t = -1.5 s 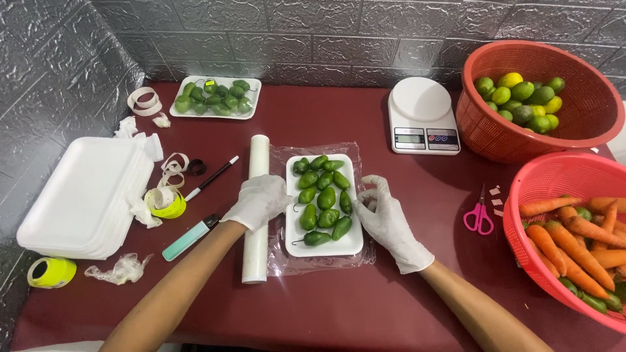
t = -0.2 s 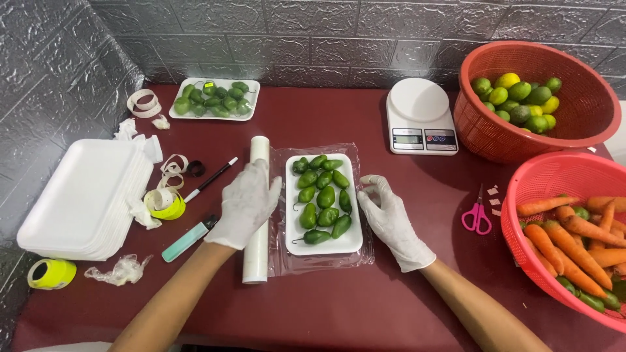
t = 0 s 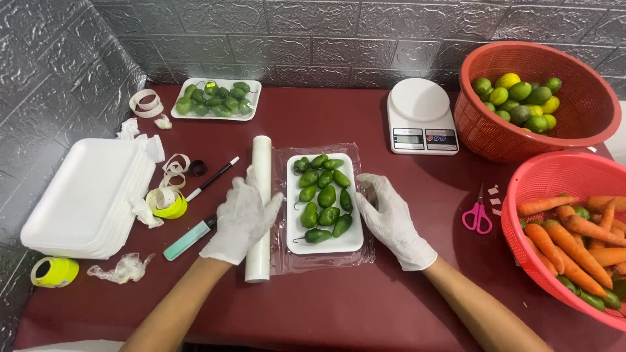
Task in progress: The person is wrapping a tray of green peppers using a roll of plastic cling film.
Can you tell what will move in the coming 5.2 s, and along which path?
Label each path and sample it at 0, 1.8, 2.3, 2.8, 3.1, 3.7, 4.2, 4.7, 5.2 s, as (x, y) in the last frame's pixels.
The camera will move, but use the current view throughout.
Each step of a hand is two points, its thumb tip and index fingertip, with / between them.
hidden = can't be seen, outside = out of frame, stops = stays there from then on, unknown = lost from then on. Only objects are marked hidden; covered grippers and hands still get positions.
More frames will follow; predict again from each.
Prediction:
roll of cling film: (259, 208) (321, 192) (320, 196) (325, 198) (335, 198) (355, 193) (386, 198) stops
left hand: (281, 196)/(250, 173) (340, 192)/(317, 156) (341, 192)/(312, 155) (348, 198)/(315, 162) (317, 201)/(316, 171) (325, 211)/(316, 183) (325, 212)/(317, 186) (327, 204)/(316, 176) (308, 154)/(311, 140)
right hand: (356, 196)/(357, 177) (311, 211)/(302, 177) (318, 192)/(304, 170) (328, 164)/(336, 142) (311, 184)/(340, 155) (329, 169)/(345, 156) (374, 158)/(390, 143) (374, 172)/(387, 147) (376, 170)/(387, 144)

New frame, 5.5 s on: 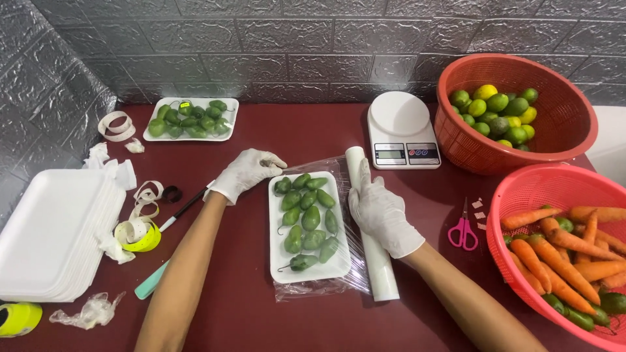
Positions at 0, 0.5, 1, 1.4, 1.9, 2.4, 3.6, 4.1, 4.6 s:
left hand: (281, 174)/(284, 165) (280, 175)/(288, 176) (287, 173)/(282, 178) (337, 171)/(329, 146) (336, 169)/(340, 158) (335, 172)/(338, 150) (331, 196)/(338, 163) (287, 308)/(288, 290) (273, 302)/(287, 293)
right hand: (355, 192)/(366, 163) (353, 194)/(339, 176) (345, 201)/(335, 185) (351, 200)/(352, 168) (350, 199)/(353, 177) (352, 198)/(356, 176) (352, 203)/(356, 175) (345, 291)/(353, 286) (347, 306)/(349, 289)

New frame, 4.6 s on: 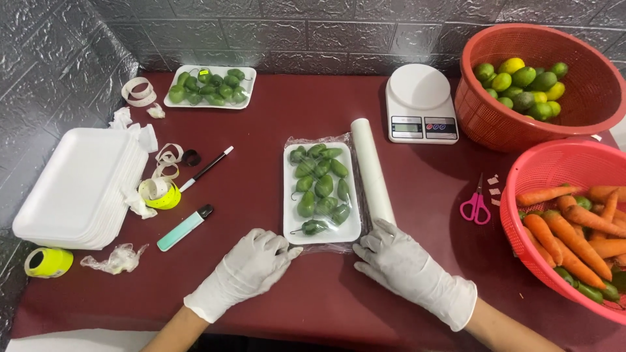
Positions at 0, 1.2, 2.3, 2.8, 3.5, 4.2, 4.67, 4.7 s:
roll of cling film: (375, 189) (375, 189) (375, 189) (375, 189) (380, 188) (368, 173) stops
unlabelled white tray of green peppers: (321, 193) (321, 193) (321, 193) (321, 193) (321, 193) (327, 219) stops
left hand: (285, 256)/(299, 248) (276, 246)/(302, 244) (328, 237)/(330, 244) (305, 238)/(316, 236) (324, 143)/(319, 122) (298, 141)/(291, 158) (323, 160)/(297, 119) (323, 164)/(298, 120)
right hand: (356, 263)/(358, 248) (378, 245)/(365, 240) (366, 241)/(371, 245) (346, 244)/(360, 241) (373, 207)/(379, 177) (383, 192)/(384, 161) stops

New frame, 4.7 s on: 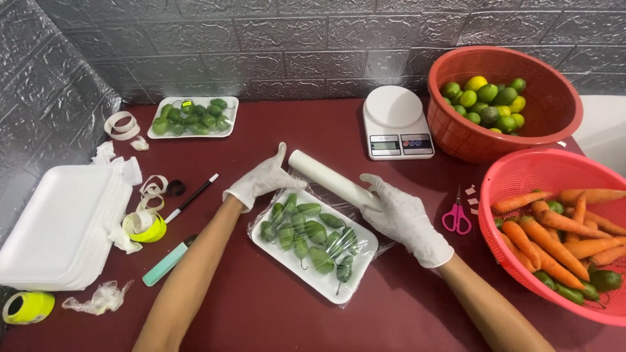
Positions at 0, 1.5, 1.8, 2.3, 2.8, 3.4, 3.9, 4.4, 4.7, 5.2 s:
left hand: (308, 186)/(281, 144) (295, 160)/(280, 162) (295, 158)/(279, 165) (301, 167)/(301, 151) (299, 169)/(301, 159) (300, 171)/(302, 161) (292, 175)/(295, 172) (296, 168)/(299, 159) (291, 169)/(293, 148) (291, 167)/(290, 147)
right hand: (364, 211)/(364, 177) (389, 251)/(392, 238) (388, 247)/(389, 240) (383, 247)/(385, 237) (384, 241)/(384, 238) (374, 236)/(387, 225) (372, 237)/(385, 217) (377, 234)/(385, 217) (428, 224)/(426, 212) (450, 221)/(444, 212)

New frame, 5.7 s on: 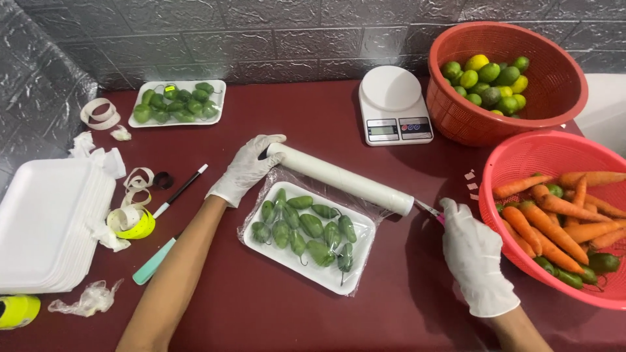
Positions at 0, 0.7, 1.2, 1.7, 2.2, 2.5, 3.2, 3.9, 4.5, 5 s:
pink scissors: (437, 215) (420, 225) (421, 211) (420, 209) (410, 207) (403, 203) (384, 198) (369, 192) (351, 195) (347, 192)
right hand: (452, 225)/(445, 206) (424, 231)/(419, 222) (426, 228)/(422, 217) (422, 225)/(410, 219) (412, 221)/(402, 214) (405, 212)/(392, 207) (395, 208)/(377, 200) (388, 204)/(365, 195) (377, 201)/(349, 179) (372, 202)/(342, 174)

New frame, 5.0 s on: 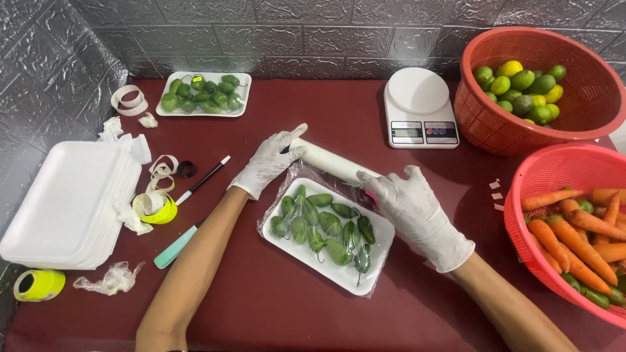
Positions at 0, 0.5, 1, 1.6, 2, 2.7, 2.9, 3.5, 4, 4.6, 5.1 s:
roll of cling film: (360, 176) (363, 175) (364, 175) (363, 175) (363, 174) (363, 174) (363, 175) (362, 175) (363, 175) (362, 175) (349, 162)
pink scissors: (369, 194) (353, 181) (338, 175) (330, 173) (325, 171) (327, 174) (328, 175) (330, 177) hidden hidden (349, 172)
left hand: (305, 151)/(303, 129) (301, 141)/(304, 134) (301, 142)/(303, 137) (301, 136)/(303, 138) (302, 136)/(304, 139) (301, 135)/(303, 137) (301, 133)/(304, 137) (300, 133)/(304, 137) (301, 134)/(304, 139) (286, 127)/(306, 128) (284, 124)/(294, 116)
right hand: (393, 206)/(365, 175) (383, 190)/(350, 168) (365, 189)/(343, 167) (357, 179)/(331, 161) (349, 175)/(327, 162) (338, 173)/(320, 160) (328, 175)/(320, 161) (350, 180)/(329, 165) (334, 172)/(314, 160) (318, 165)/(310, 158) (355, 178)/(355, 171)

